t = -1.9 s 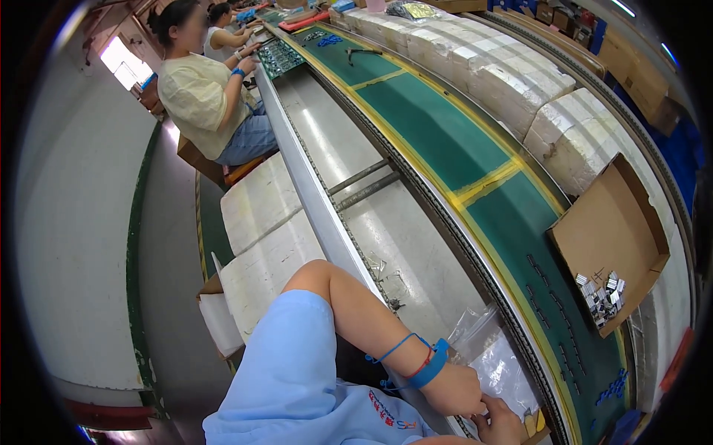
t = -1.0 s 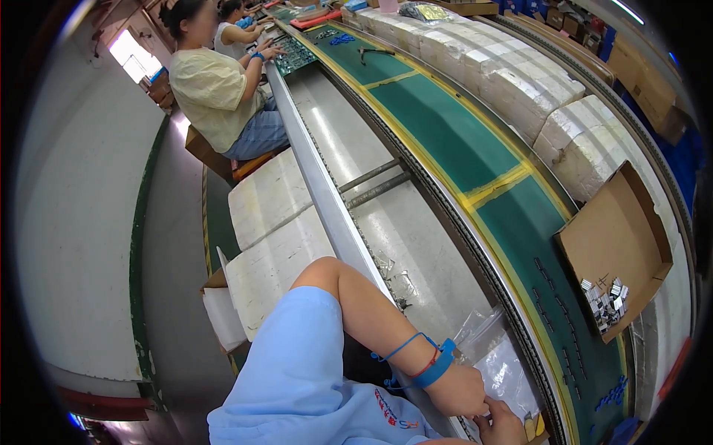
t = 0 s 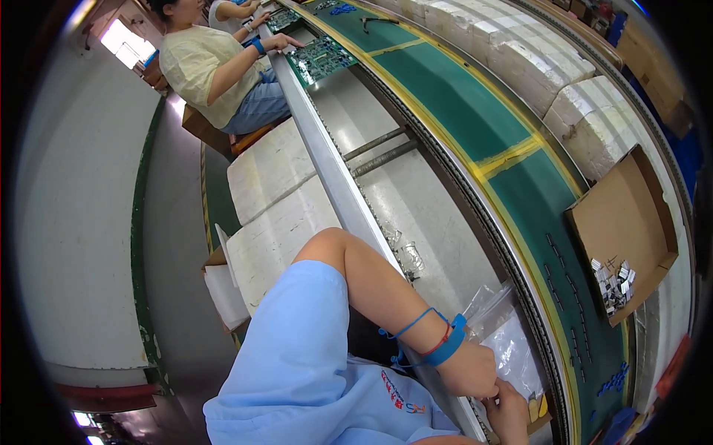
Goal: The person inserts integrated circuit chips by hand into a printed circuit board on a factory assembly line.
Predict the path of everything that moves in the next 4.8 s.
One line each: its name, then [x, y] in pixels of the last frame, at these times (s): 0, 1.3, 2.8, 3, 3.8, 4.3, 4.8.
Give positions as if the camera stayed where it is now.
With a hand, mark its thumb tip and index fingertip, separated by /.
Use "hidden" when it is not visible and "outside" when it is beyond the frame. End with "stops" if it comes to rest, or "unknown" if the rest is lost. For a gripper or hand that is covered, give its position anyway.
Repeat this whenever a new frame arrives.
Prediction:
green printed circuit board: [322, 60] [322, 60] [322, 60] [322, 60] [322, 60] [322, 60] [363, 115]
left hand: [470, 395]/[475, 386] [394, 307]/[399, 301] [343, 346]/[347, 341] [333, 326]/[333, 323] [165, 222]/[155, 226] [289, 63]/[289, 61] [307, 68]/[310, 72]
right hand: [486, 395]/[494, 376] [441, 412]/[436, 402] [415, 420]/[423, 417] [455, 431]/[461, 430] [504, 435]/[513, 430] [562, 412]/[568, 405] [595, 406]/[606, 398]

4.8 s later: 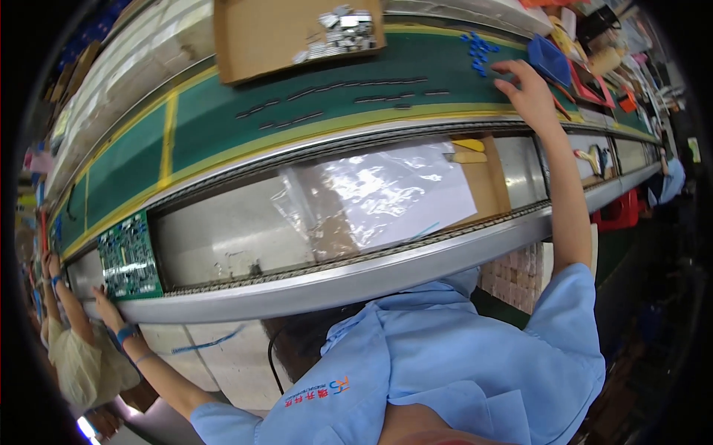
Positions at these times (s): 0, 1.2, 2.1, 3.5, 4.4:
green printed circuit board: [129, 258] [350, 198] stops
small blue trimmer component: hidden [472, 64] [444, 138] [439, 141] [436, 161]
left hand: [94, 288]/[99, 284] [278, 57]/[271, 51] [235, 40]/[237, 33] [234, 105]/[235, 86] [225, 119]/[225, 98]
right hand: [499, 83]/[496, 67] [486, 70]/[491, 68] [454, 144]/[442, 135] [455, 130]/[453, 128] [446, 160]/[437, 152]

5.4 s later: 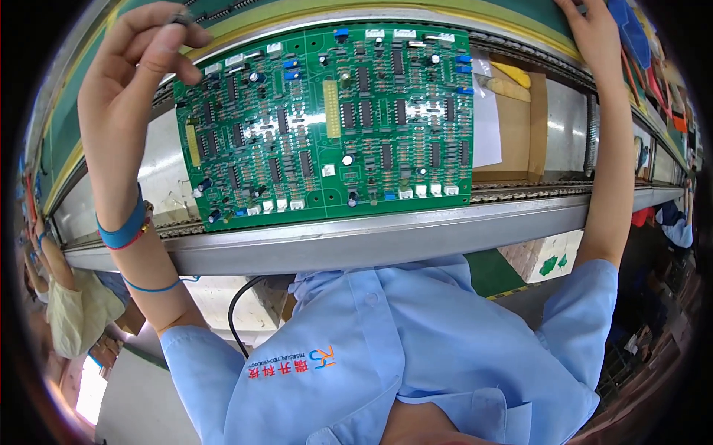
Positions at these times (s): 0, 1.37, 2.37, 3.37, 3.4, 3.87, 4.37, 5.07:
green printed circuit board: [323, 122] [323, 122] [323, 122] [334, 119] stops
small blue trimmer component: hidden hidden [527, 1] [328, 96] [331, 97] [334, 69] [319, 78] [322, 82]
small metal heat sink component: [182, 19] hidden [347, 173] stops
small metal heat sink component: hidden hidden hidden [141, 154] [142, 151] [158, 145] [167, 143] [233, 156]
left hand: [199, 24]/outside [340, 173]/[358, 155] unknown

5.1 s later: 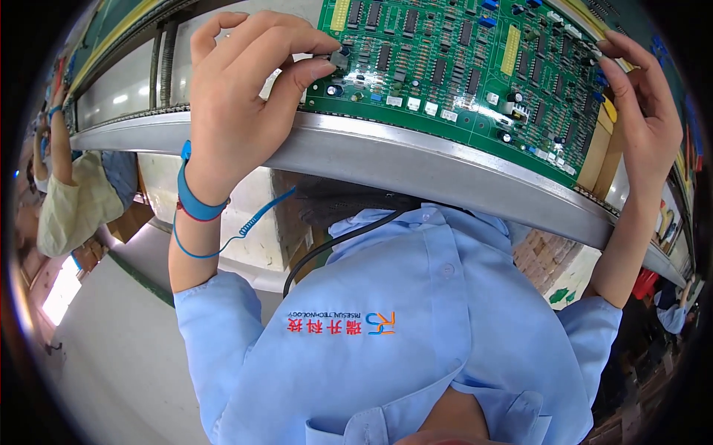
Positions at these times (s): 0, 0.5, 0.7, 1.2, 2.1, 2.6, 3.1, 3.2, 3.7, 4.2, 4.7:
green printed circuit board: [485, 69] [485, 69] [485, 69] [507, 75] [618, 146] stops
small metal heat sink component: [338, 60] [336, 65] [339, 68] [527, 174] stops
black integrated circuit chip: [643, 48] [643, 48] [643, 48] [643, 48] [645, 46] [674, 160] [644, 181] stops
left hand: [314, 66]/[322, 50] [320, 65]/[334, 53] [317, 74]/[332, 55] [337, 6]/[316, 29] [536, 112]/[536, 75] [427, 79]/[415, 69] [405, 78]/[404, 74] [406, 77]/[402, 74] [400, 73]/[390, 72] [394, 71]/[389, 70] [405, 79]/[415, 71]
right hand: [610, 71]/[607, 37] [616, 73]/[609, 42] [626, 72]/[624, 45] [646, 76]/[645, 61] [639, 54]/[641, 48] [665, 170]/[670, 167] [638, 183]/[642, 190] [638, 184]/[642, 191] [642, 185]/[644, 192] stops

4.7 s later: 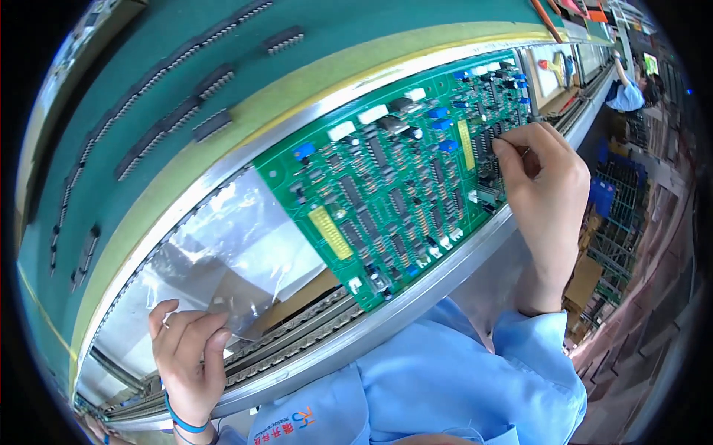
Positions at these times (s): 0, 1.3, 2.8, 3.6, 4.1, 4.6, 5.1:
black integrated circuit chip: [283, 40] [434, 117] [413, 212] [412, 208] [402, 210] [404, 198] [401, 196]
left hand: [219, 330]/[216, 322] [219, 341]/[215, 331] [221, 355]/[220, 341] [222, 348]/[221, 334] [216, 350]/[216, 334] [198, 348]/[194, 331] [163, 310]/[159, 302]
right hand: [503, 145]/[510, 148] [410, 148]/[413, 118] [408, 217]/[419, 220] [416, 216]/[428, 218] [409, 214]/[423, 217] [446, 226]/[413, 192] [469, 235]/[453, 228]

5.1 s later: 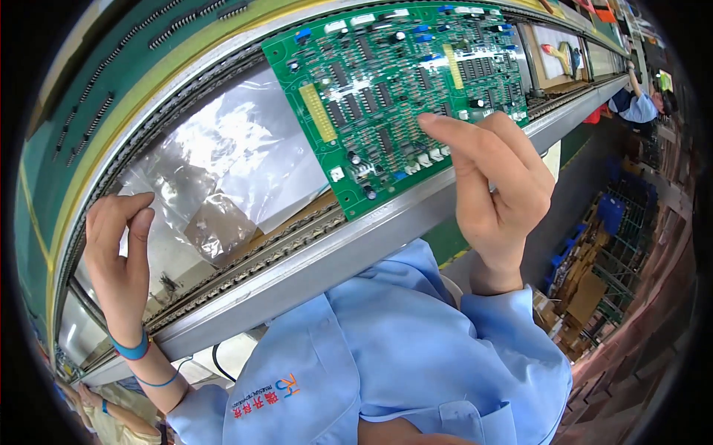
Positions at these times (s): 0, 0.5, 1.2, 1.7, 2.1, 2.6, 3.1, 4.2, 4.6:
left hand: [143, 211]/[142, 203] [119, 195]/[121, 187] [110, 195]/[108, 183] [114, 190]/[115, 182] [122, 190]/[118, 180] [128, 191]/[125, 184] [126, 191]/[122, 186] [145, 225]/[136, 212] [148, 264]/[135, 232]
right hand: [456, 148]/[432, 122] [423, 205]/[416, 192] [405, 221]/[407, 216] [409, 219]/[404, 216] [416, 213]/[407, 208] [311, 226]/[308, 209] [298, 183]/[297, 166] [397, 53]/[351, 39] [384, 46]/[350, 32]

